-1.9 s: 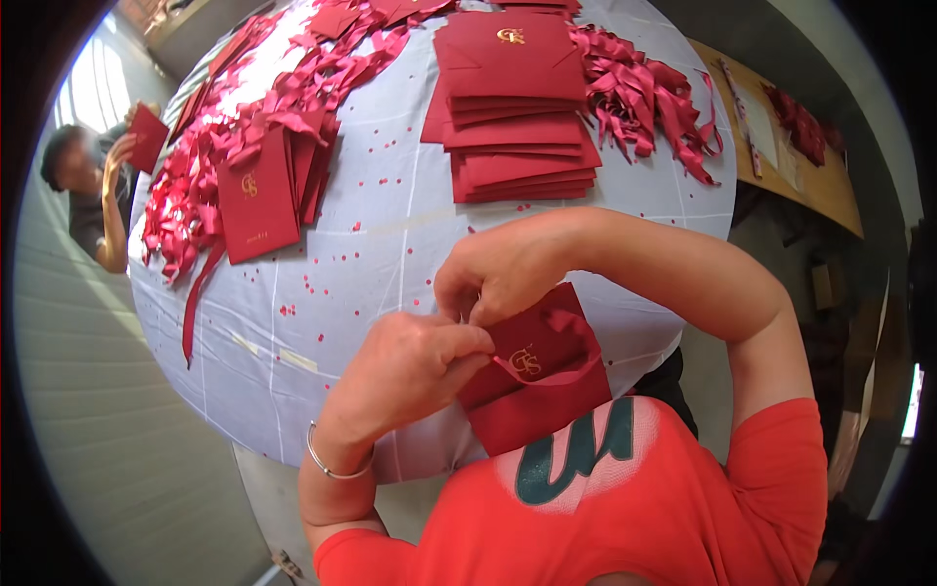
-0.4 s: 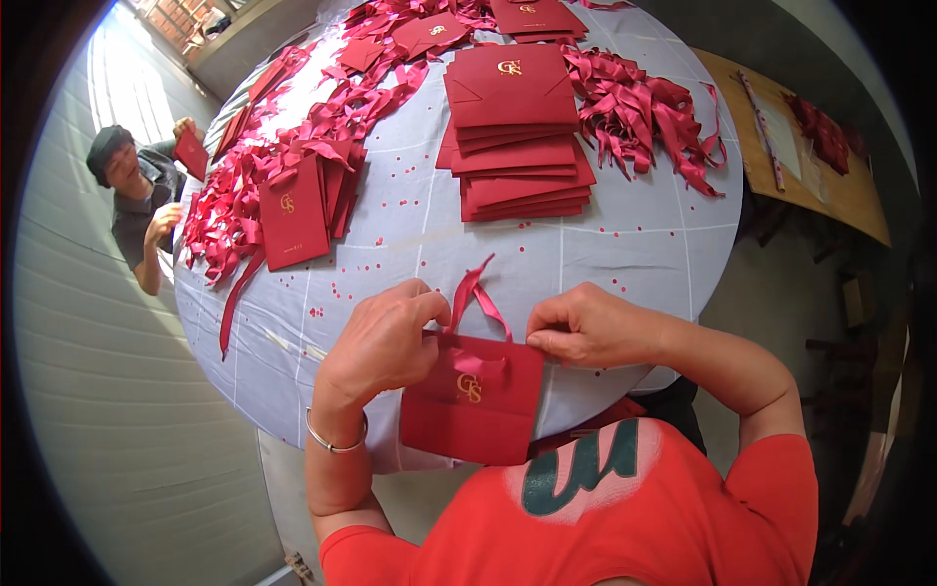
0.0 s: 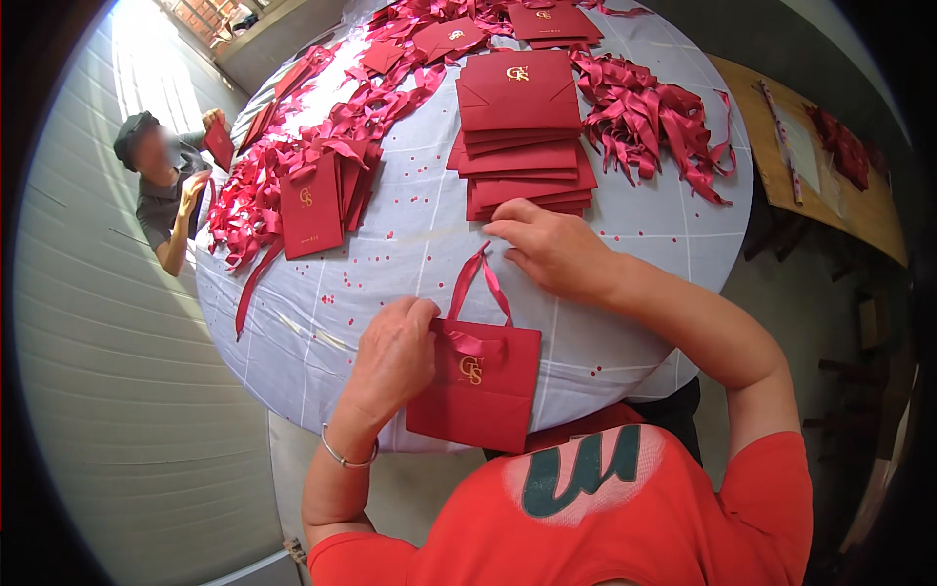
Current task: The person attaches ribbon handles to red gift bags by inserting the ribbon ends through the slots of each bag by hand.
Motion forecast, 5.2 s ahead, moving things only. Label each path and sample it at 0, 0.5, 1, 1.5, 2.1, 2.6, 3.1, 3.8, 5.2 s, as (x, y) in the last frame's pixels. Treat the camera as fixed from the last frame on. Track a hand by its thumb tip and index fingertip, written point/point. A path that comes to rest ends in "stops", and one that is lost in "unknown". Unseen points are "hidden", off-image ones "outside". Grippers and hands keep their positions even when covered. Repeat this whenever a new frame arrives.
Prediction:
red gift bag with gold logo: (473, 384) (466, 371) (470, 369) (473, 369) (473, 369) (480, 370) (472, 363) (492, 369) (501, 369)
pink satin ribbon: (477, 281) (501, 281) (519, 287) (520, 296) (523, 287) (529, 287) (526, 285) (438, 257) (454, 259)
left hand: (426, 331)/(431, 318) (431, 294)/(444, 287) (419, 323)/(424, 301) (471, 354)/(434, 321) (472, 343)/(442, 310) (475, 348)/(444, 312) (498, 375)/(461, 327) (432, 370)/(408, 325) (493, 317)/(481, 307)
right hand: (508, 253)/(492, 233) (515, 253)/(507, 249) (548, 268)/(532, 260) (551, 275)/(546, 267) (560, 247)/(551, 239) (566, 253)/(557, 251) (559, 248)/(535, 246) (408, 204)/(409, 203) (644, 183)/(629, 174)

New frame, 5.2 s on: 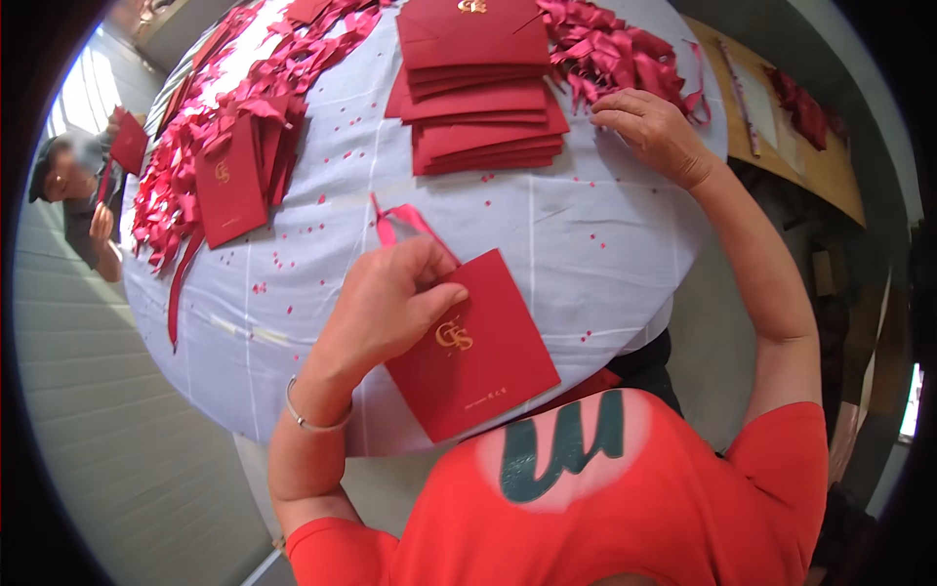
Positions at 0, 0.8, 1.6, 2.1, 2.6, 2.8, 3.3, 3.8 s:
red gift bag with gold logo: (471, 349) (468, 352) (463, 358) (464, 352) (464, 371) (467, 372) (486, 365) (491, 372)
pink satin ribbon: (401, 223) (395, 232) (398, 232) (398, 227) (391, 237) (390, 238) (393, 234) (404, 246)
pink satin ribbon: hidden (579, 113) (552, 193) (548, 198) (554, 183) (544, 165) (522, 292) (541, 293)
left hand: (455, 288)/(439, 278) (454, 300)/(432, 289) (456, 303)/(465, 305) (453, 294)/(466, 294) (450, 298)/(463, 294) (452, 305)/(466, 294) (474, 305)/(464, 294) (476, 323)/(463, 310)
right hand: (616, 128)/(600, 117) (560, 223)/(551, 214) (502, 291)/(490, 280) (492, 299)/(484, 289) (474, 301)/(476, 296) (479, 296)/(485, 287) (474, 277)/(496, 271) (484, 304)/(507, 286)

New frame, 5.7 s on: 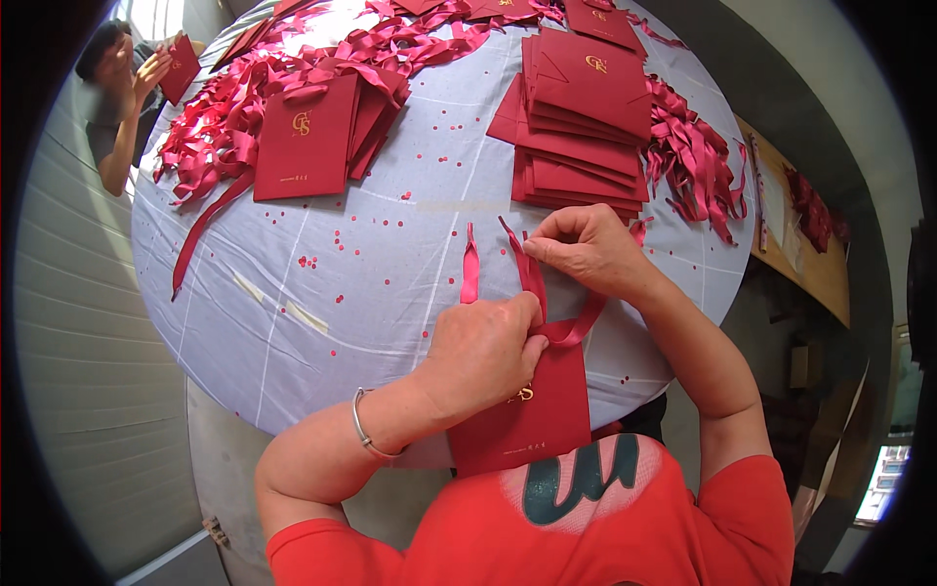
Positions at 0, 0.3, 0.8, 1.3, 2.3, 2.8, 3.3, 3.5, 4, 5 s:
red gift bag with gold logo: (521, 398) (521, 398) (521, 399) (520, 401) (526, 388) (534, 382) (538, 379) (537, 381) (537, 383) (526, 390)
pink satin ribbon: (470, 271) (470, 271) (470, 269) (470, 268) (463, 258) (468, 253) (479, 240) (480, 241) (482, 251) (486, 251)
pink satin ribbon: (580, 324) (580, 321) (574, 318) (574, 318) (643, 317) (535, 283) stops
left hand: (538, 340)/(524, 326) (537, 341)/(521, 325) (536, 342)/(521, 327) (536, 341)/(521, 325) (529, 322)/(516, 312) (511, 308)/(525, 289) (506, 311)/(515, 305) (497, 309)/(509, 302) (494, 323)/(496, 329) (500, 322)/(500, 327)
right hand: (528, 246)/(533, 249) (521, 237)/(529, 244) (507, 220)/(518, 228) (562, 260)/(553, 247) (752, 353)/(717, 318) (561, 334)/(558, 316) (562, 324)/(559, 309) (562, 322)/(562, 309) (555, 324)/(541, 302) (526, 341)/(538, 339)

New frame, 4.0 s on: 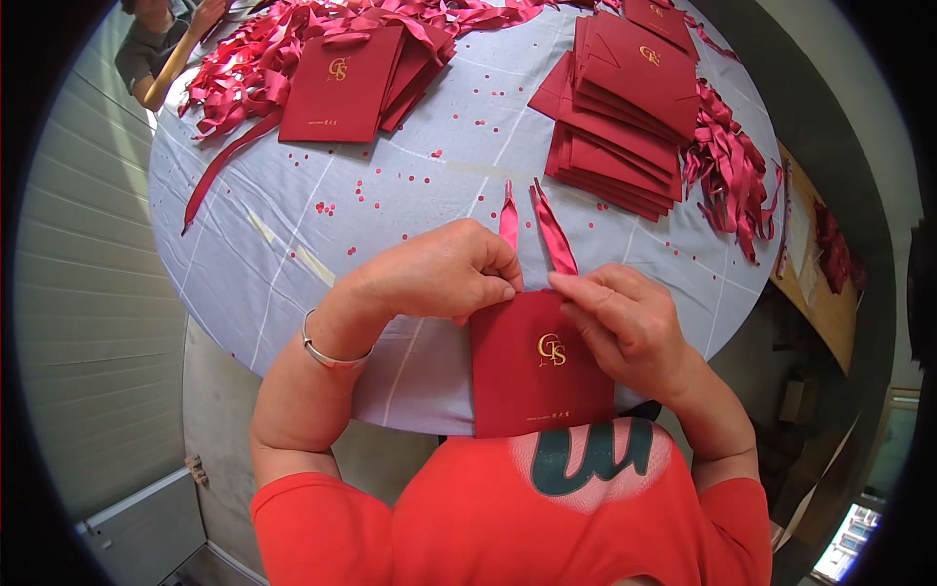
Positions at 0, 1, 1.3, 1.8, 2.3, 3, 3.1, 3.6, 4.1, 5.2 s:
red gift bag with gold logo: (542, 365) (529, 368) (523, 369) (536, 371) (520, 385) (528, 381) (527, 389) (568, 354) (590, 368) (559, 362)
pink satin ribbon: (508, 221) (511, 222) (510, 221) (513, 224) (511, 227) (524, 222) (523, 227) (516, 226) hidden (542, 238)
pink satin ribbon: (562, 259) (563, 263) (561, 262) (560, 265) (556, 257) (550, 253) (545, 254) (607, 327) (634, 359) (570, 308)
left hand: (509, 296)/(510, 303) (515, 296)/(514, 301) (514, 293)/(512, 296) (519, 299)/(515, 305) (508, 297)/(512, 298) (512, 306)/(525, 298) (512, 317)/(525, 306) (500, 319)/(500, 288) (511, 343)/(507, 317) (499, 296)/(456, 295)
right hand: (571, 308)/(561, 283) (538, 320)/(551, 320) (537, 321)/(547, 322) (540, 322)/(559, 322) (521, 317)/(533, 315) (528, 321)/(537, 308) (534, 328)/(543, 314) (531, 279)/(531, 282) (524, 320)/(509, 311) (601, 303)/(603, 299)

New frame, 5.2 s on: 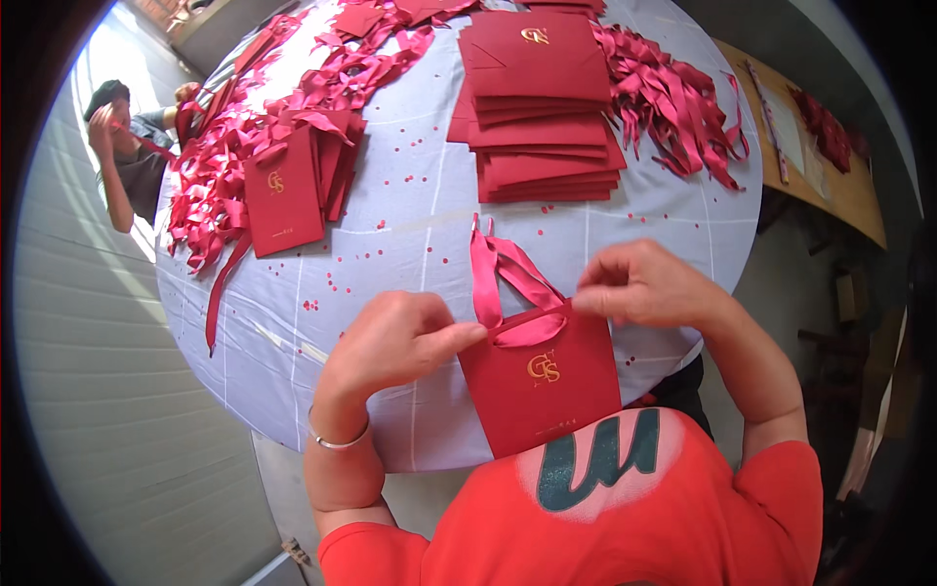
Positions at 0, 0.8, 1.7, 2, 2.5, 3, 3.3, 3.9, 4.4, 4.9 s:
red gift bag with gold logo: (542, 378) (283, 197) (275, 190) stops
red gift bag with gold logo: (536, 57) (536, 57) (534, 58) (536, 69) (478, 290) (479, 310) (481, 315) (527, 397) (505, 381) (479, 383)
pink satin ribbon: (527, 330) (269, 154) (259, 147) stops
left hand: (476, 332)/(444, 341) (256, 227)/(257, 233) (365, 228)/(303, 196) (400, 238)/(349, 188) (399, 236)/(373, 191) (459, 275)/(447, 243) (462, 267)/(443, 231) (516, 335)/(506, 330) (490, 318)/(478, 313) (468, 323)/(453, 317)
right hand: (579, 304)/(585, 296) (322, 122)/(342, 89) (573, 119)/(585, 70) (564, 128)/(588, 101) (545, 331)/(513, 282) (528, 330)/(495, 277) (505, 313)/(468, 232) (533, 350)/(550, 306) (544, 195)/(576, 189) (752, 335)/(767, 341)

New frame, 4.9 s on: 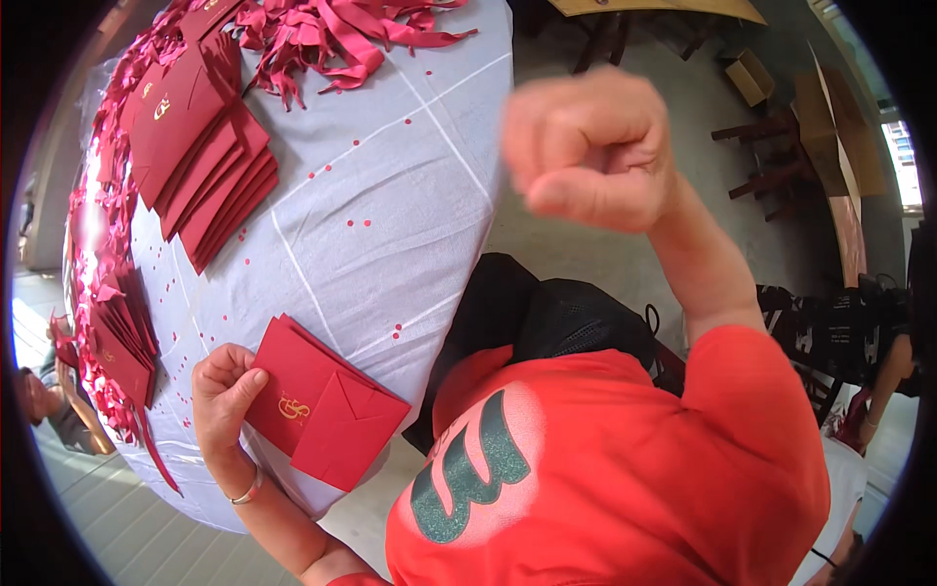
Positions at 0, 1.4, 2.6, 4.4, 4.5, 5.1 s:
red gift bag with gold logo: (322, 406) (331, 402) (322, 394) (329, 409) (325, 412) (310, 423)
pink satin ribbon: hidden hidden (309, 209) (294, 236) (290, 239) (310, 343)
left hand: (264, 369)/(253, 370) (281, 367)/(278, 373) (277, 351)/(276, 350) (286, 354)/(299, 346) (282, 357)/(293, 350) (281, 367)/(270, 363)
right hand: (514, 206)/(566, 193) (561, 121)/(560, 121) (391, 323)/(340, 334) (298, 348)/(288, 351) (289, 350)/(280, 348) (261, 335)/(264, 330)

